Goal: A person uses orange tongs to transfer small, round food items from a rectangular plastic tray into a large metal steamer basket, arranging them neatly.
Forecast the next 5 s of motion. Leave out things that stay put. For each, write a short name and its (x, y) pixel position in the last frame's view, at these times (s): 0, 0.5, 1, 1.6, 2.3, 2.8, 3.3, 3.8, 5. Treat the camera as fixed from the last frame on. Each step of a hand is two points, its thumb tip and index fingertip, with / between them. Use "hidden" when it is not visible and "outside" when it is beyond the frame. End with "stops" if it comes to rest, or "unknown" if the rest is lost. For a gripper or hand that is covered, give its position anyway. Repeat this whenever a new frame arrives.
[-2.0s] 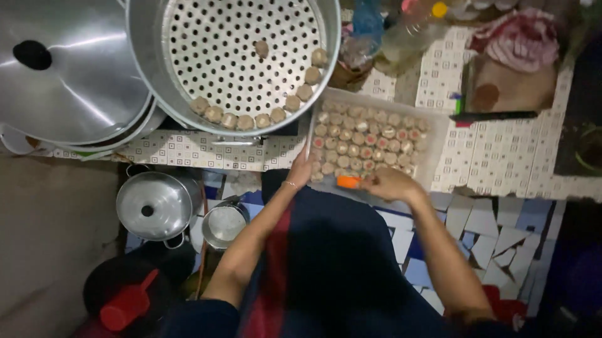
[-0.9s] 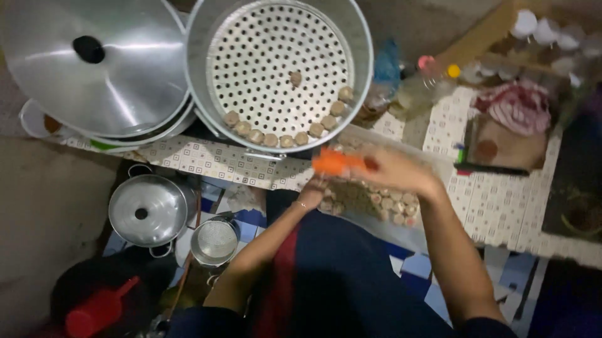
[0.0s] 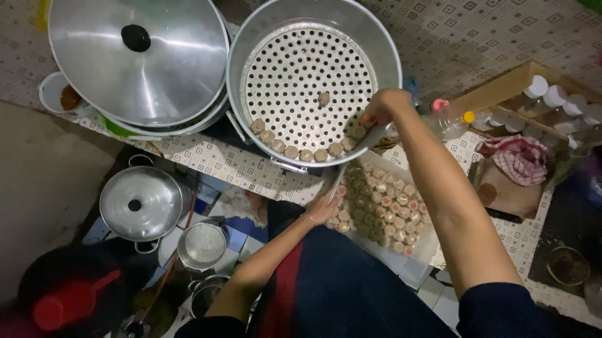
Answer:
orange tongs: (367, 119) (367, 108) (368, 116) (401, 190) (370, 236) (373, 233) (359, 233) (370, 236) (376, 241)
round beige dumpling: hidden hidden (364, 117) (386, 184) hidden hidden hidden hidden hidden
right hand: (376, 129)/(381, 122) (365, 109)/(387, 111) (363, 122)/(374, 124) (405, 190)/(412, 216) (378, 242)/(382, 253) (378, 234)/(383, 248) (361, 235)/(370, 243) (373, 238)/(382, 242) (377, 248)/(381, 247)

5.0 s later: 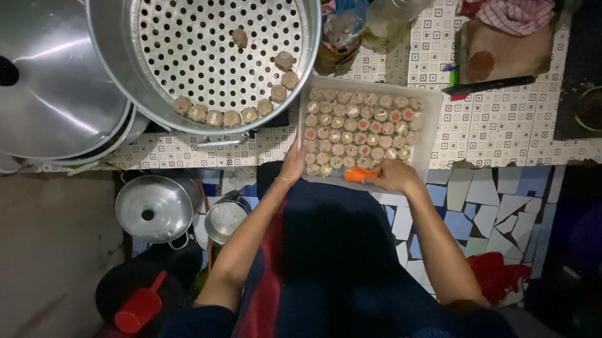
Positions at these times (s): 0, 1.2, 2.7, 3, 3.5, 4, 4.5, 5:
orange tongs: (359, 175) (369, 180) (351, 170) (350, 170) (357, 173) (357, 174) (363, 174) (343, 150)
right hand: (361, 181)/(368, 177) (375, 187)/(379, 186) (365, 172)/(359, 168) (362, 170)/(352, 165) (363, 182)/(359, 167) (366, 181)/(372, 180) (370, 182)/(379, 179) (354, 172)/(357, 154)

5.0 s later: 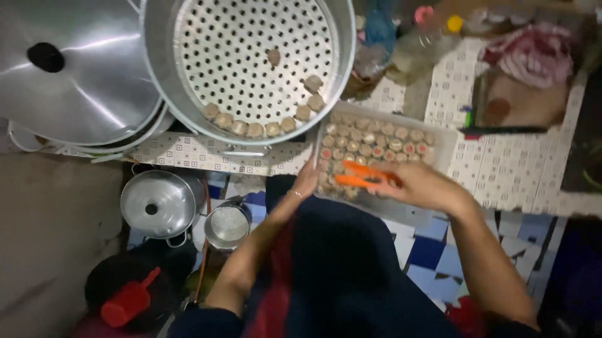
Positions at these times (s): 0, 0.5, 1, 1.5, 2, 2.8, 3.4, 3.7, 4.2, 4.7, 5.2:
orange tongs: (363, 176) (221, 122) (216, 124) (326, 104) (277, 94) (371, 140) (402, 212) (406, 207) (384, 202) (343, 101) (304, 81)
round beige dumpling: (211, 112) (211, 112) (211, 112) (211, 112) (261, 97) (335, 119) (365, 196) stops
round beige dumpling: (224, 120) (217, 121) (210, 121) (261, 100) (273, 97) (348, 122) (381, 200) stops
left hand: (323, 158)/(320, 148) (318, 164)/(318, 174) (331, 176)/(328, 172) (323, 157)/(319, 150) (321, 157)/(317, 156) (318, 159)/(317, 151) (324, 158)/(317, 151) (324, 158)/(317, 151) (324, 157)/(317, 150) (320, 162)/(317, 148) (319, 158)/(318, 147)
right hand: (372, 198)/(375, 181) (228, 135)/(245, 127) (228, 133)/(240, 128) (329, 119)/(328, 98) (281, 109)/(284, 92) (371, 150)/(368, 132) (404, 226)/(405, 210) (407, 221)/(408, 207) (389, 209)/(386, 203) (344, 116)/(350, 101) (303, 80)/(323, 77)

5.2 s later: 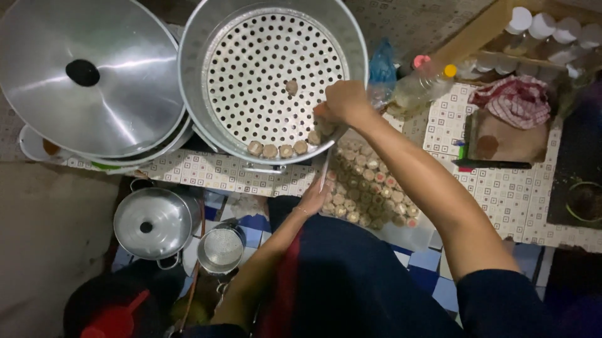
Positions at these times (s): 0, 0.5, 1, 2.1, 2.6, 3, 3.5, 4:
orange tongs: (321, 111) (419, 211) (411, 234) (414, 184) (254, 143) (250, 149) (325, 132) (450, 237)
round beige dumpling: (320, 115) (402, 211) (393, 228) hidden hidden hidden hidden (394, 226)
round beige dumpling: (255, 147) (255, 147) (255, 147) (255, 147) (250, 146) (246, 145) (303, 125) (441, 228)
left hand: (330, 181)/(327, 172) (334, 182)/(330, 170) (336, 184)/(330, 175) (333, 186)/(330, 175) (330, 206)/(326, 210) (329, 189)/(324, 184) (329, 185)/(322, 178) (328, 184)/(325, 174)
right hand: (320, 110)/(338, 109) (431, 216)/(435, 223) (420, 243)/(421, 240) (417, 196)/(418, 186) (266, 158)/(270, 141) (262, 150)/(261, 141) (325, 148)/(324, 125) (446, 247)/(457, 253)

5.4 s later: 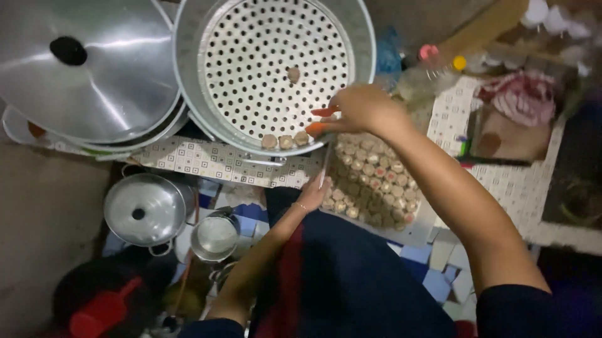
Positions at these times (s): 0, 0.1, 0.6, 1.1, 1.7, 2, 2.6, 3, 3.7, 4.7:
orange tongs: (323, 119) (316, 126) (311, 125) (434, 168) (415, 225) (417, 227) (421, 189) (330, 104) (327, 104) (324, 99)
round beige dumpling: hidden hidden (308, 128) (410, 161) hidden hidden hidden hidden hidden hidden
round beige dumpling: (327, 118) (327, 118) (327, 118) (327, 118) (327, 118) (327, 118) (327, 118) (327, 116) (328, 114) (314, 102)
right hand: (318, 136)/(335, 123) (312, 142)/(330, 119) (317, 135)/(338, 128) (441, 181)/(435, 161) (422, 235)/(423, 233) (424, 234)/(423, 234) (426, 201)/(437, 193) (328, 123)/(349, 108) (328, 105)/(340, 105) (334, 109)/(342, 108)

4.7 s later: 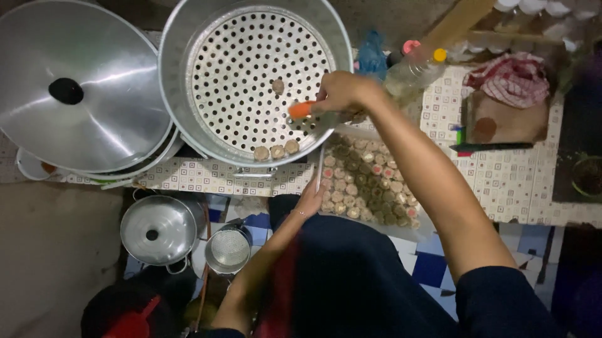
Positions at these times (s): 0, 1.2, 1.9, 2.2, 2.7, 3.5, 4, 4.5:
orange tongs: (304, 109) (427, 197) (427, 195) (432, 194) (304, 102) (288, 92) (290, 148) (292, 135)
round beige dumpling: (295, 112) (422, 195) (424, 192) (427, 193) hidden hidden hidden hidden
left hand: (326, 177)/(324, 165) (333, 179)/(327, 167) (333, 177)/(326, 165) (330, 178)/(326, 165) (324, 182)/(326, 174) (324, 182)/(322, 173) (320, 190)/(321, 200) (326, 186)/(324, 176)
right hand: (313, 117)/(323, 115) (440, 199)/(439, 202) (440, 199)/(438, 207) (444, 200)/(449, 200) (312, 116)/(314, 103) (289, 107)/(299, 99) (290, 152)/(297, 137) (288, 154)/(304, 118)

